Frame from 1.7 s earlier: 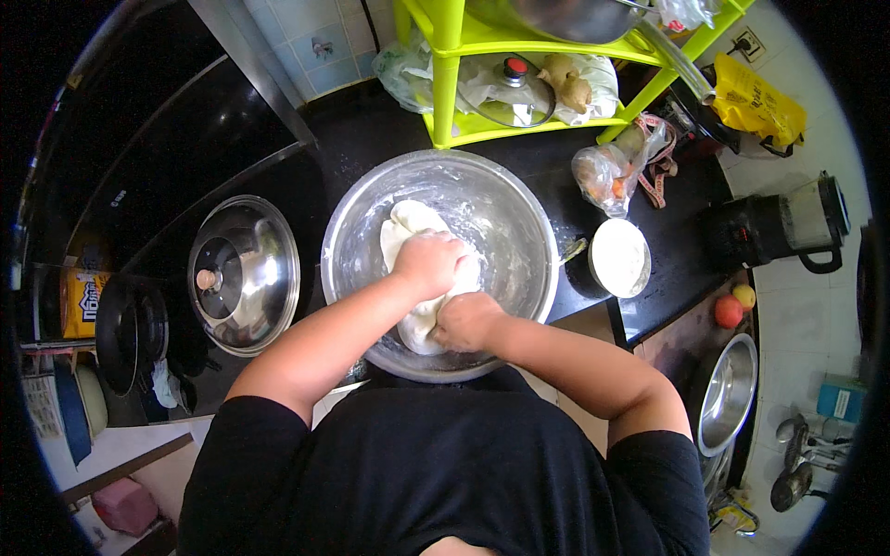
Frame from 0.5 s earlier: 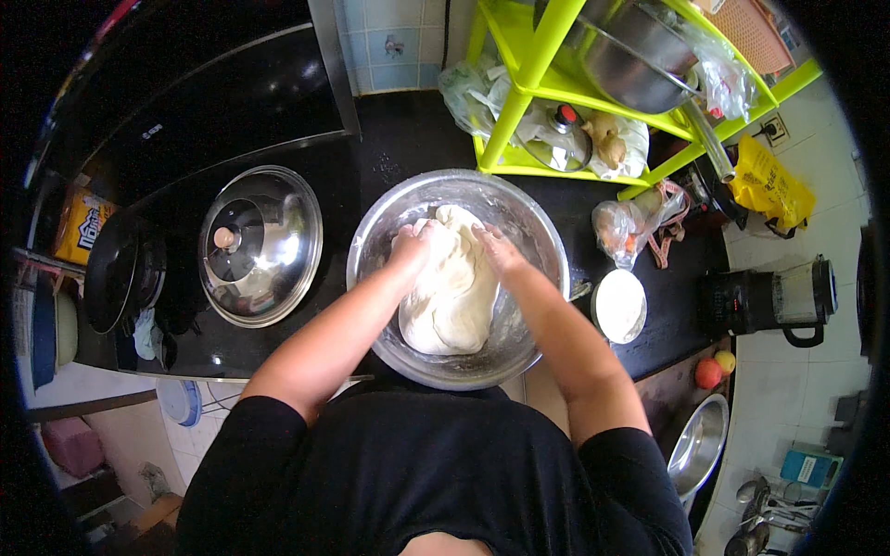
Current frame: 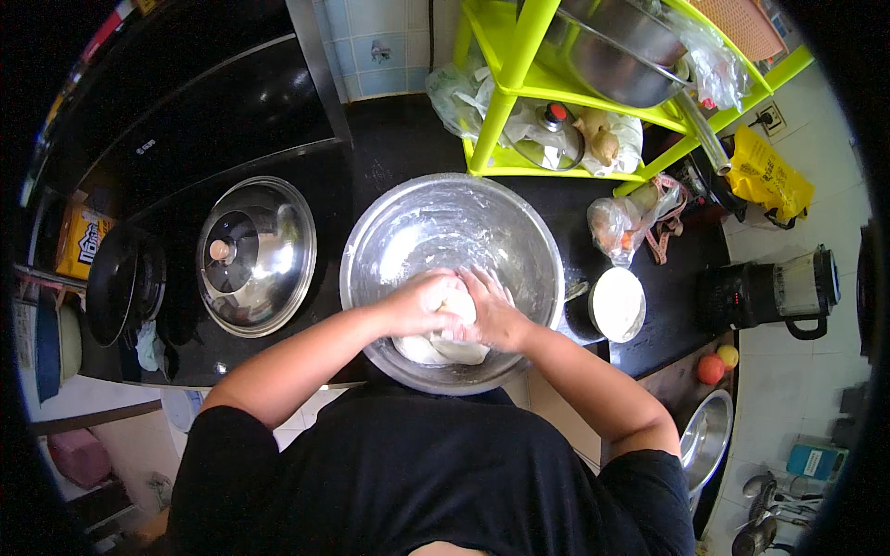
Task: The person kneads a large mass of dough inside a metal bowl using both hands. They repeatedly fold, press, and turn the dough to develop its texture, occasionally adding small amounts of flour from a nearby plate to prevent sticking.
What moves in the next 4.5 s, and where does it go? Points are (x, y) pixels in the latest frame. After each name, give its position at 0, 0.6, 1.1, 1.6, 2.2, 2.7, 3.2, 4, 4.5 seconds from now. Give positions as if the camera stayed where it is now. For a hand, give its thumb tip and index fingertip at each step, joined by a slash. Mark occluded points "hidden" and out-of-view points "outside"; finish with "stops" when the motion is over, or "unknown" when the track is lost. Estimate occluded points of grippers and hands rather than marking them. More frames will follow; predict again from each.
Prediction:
white dough: (448, 320) (443, 297) (444, 309) (443, 297) (449, 307) (440, 304) (447, 272) (445, 296) (457, 278)
left hand: (457, 317)/(461, 285) (430, 268)/(447, 229) (428, 330)/(439, 256) (437, 302)/(435, 242) (430, 337)/(432, 255) (417, 328)/(437, 266) (426, 255)/(437, 220) (439, 297)/(446, 244) (440, 285)/(453, 238)
right hand: (447, 337)/(462, 269) (452, 268)/(466, 237) (453, 332)/(474, 262) (466, 281)/(467, 246) (455, 340)/(479, 268) (464, 315)/(459, 270) (474, 257)/(476, 231) (463, 286)/(468, 249) (472, 284)/(481, 240)

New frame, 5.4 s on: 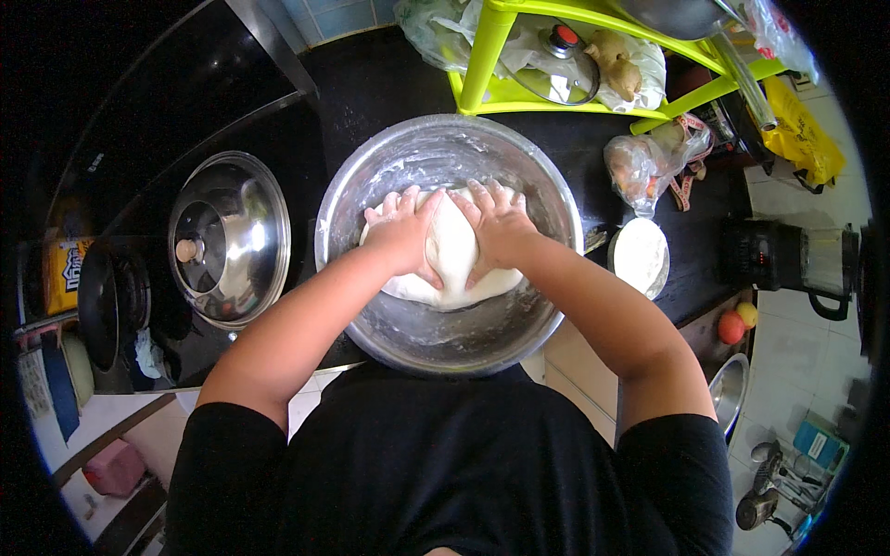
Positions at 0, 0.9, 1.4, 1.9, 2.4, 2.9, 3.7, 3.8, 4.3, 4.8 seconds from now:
white dough: (449, 250) (472, 230) (460, 236) (463, 235) (455, 235) (454, 235) (455, 230) (456, 229) (447, 247) (446, 268)
left hand: (433, 287)/(439, 191) (383, 140)/(415, 154) (459, 244)/(451, 260) (476, 218)/(465, 233) (417, 295)/(402, 295) (470, 315)/(441, 311) (415, 190)/(404, 184) (411, 173)/(417, 176) (428, 222)/(409, 187) (434, 289)/(450, 225)
right hand: (474, 288)/(457, 193) (504, 236)/(505, 225) (467, 311)/(473, 305) (447, 311)/(454, 308) (473, 253)/(482, 252) (449, 231)/(456, 229) (492, 196)/(516, 182) (491, 184)/(513, 181) (474, 209)/(492, 192) (456, 278)/(458, 206)

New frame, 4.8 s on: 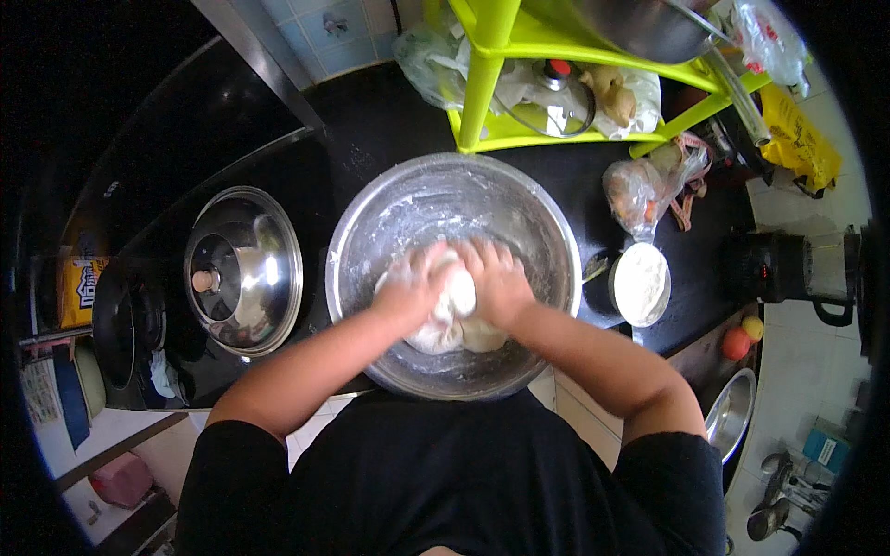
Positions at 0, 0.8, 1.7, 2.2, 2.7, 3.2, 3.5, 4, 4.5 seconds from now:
white dough: (451, 300) (449, 314) (447, 307) (445, 298) (445, 269) (456, 275) (442, 287) (438, 281) (438, 278)
left hand: (440, 319)/(454, 259) (441, 361)/(438, 276) (438, 335)/(431, 255) (428, 314)/(432, 248) (424, 327)/(425, 268) (412, 224)/(429, 205) (463, 264)/(458, 260) (465, 262)/(451, 264) (404, 245)/(400, 238)
right hand: (461, 309)/(461, 241) (463, 357)/(471, 266) (469, 334)/(473, 257) (458, 316)/(461, 244) (477, 329)/(465, 264) (473, 293)/(491, 255) (464, 328)/(484, 303) (432, 333)/(444, 334) (464, 277)/(464, 273)

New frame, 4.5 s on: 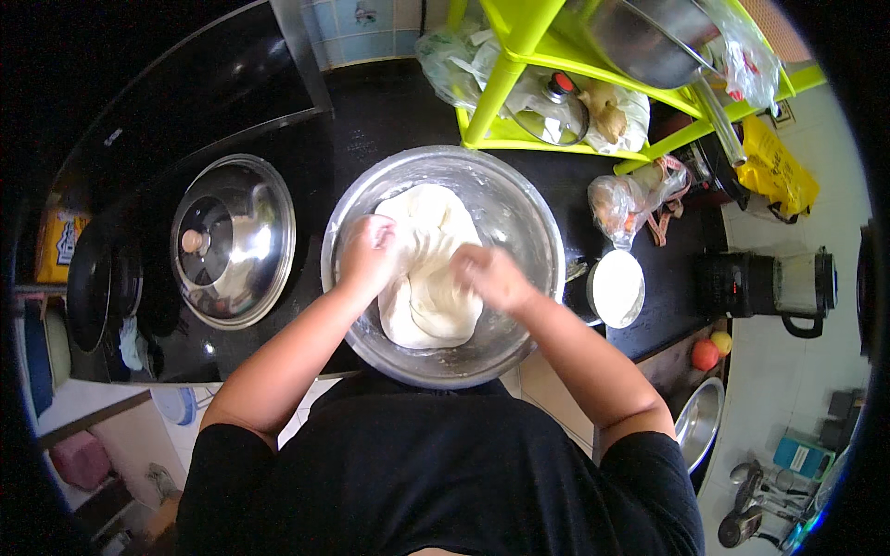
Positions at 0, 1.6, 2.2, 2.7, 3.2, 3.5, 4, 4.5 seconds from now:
white dough: (427, 267) (435, 288) (432, 281) (437, 284) (435, 296) (434, 273) (438, 307) (435, 280)
left hand: (397, 233)/(393, 226) (422, 302)/(414, 221) (425, 280)/(425, 221) (430, 293)/(429, 221) (421, 322)/(422, 252) (426, 264)/(421, 210) (418, 338)/(422, 258) (415, 277)/(425, 231)
right hand: (454, 265)/(453, 264) (456, 303)/(462, 238) (464, 259)/(463, 226) (460, 291)/(468, 231) (446, 315)/(462, 256) (453, 257)/(467, 225) (465, 339)/(481, 260) (454, 289)/(460, 236)

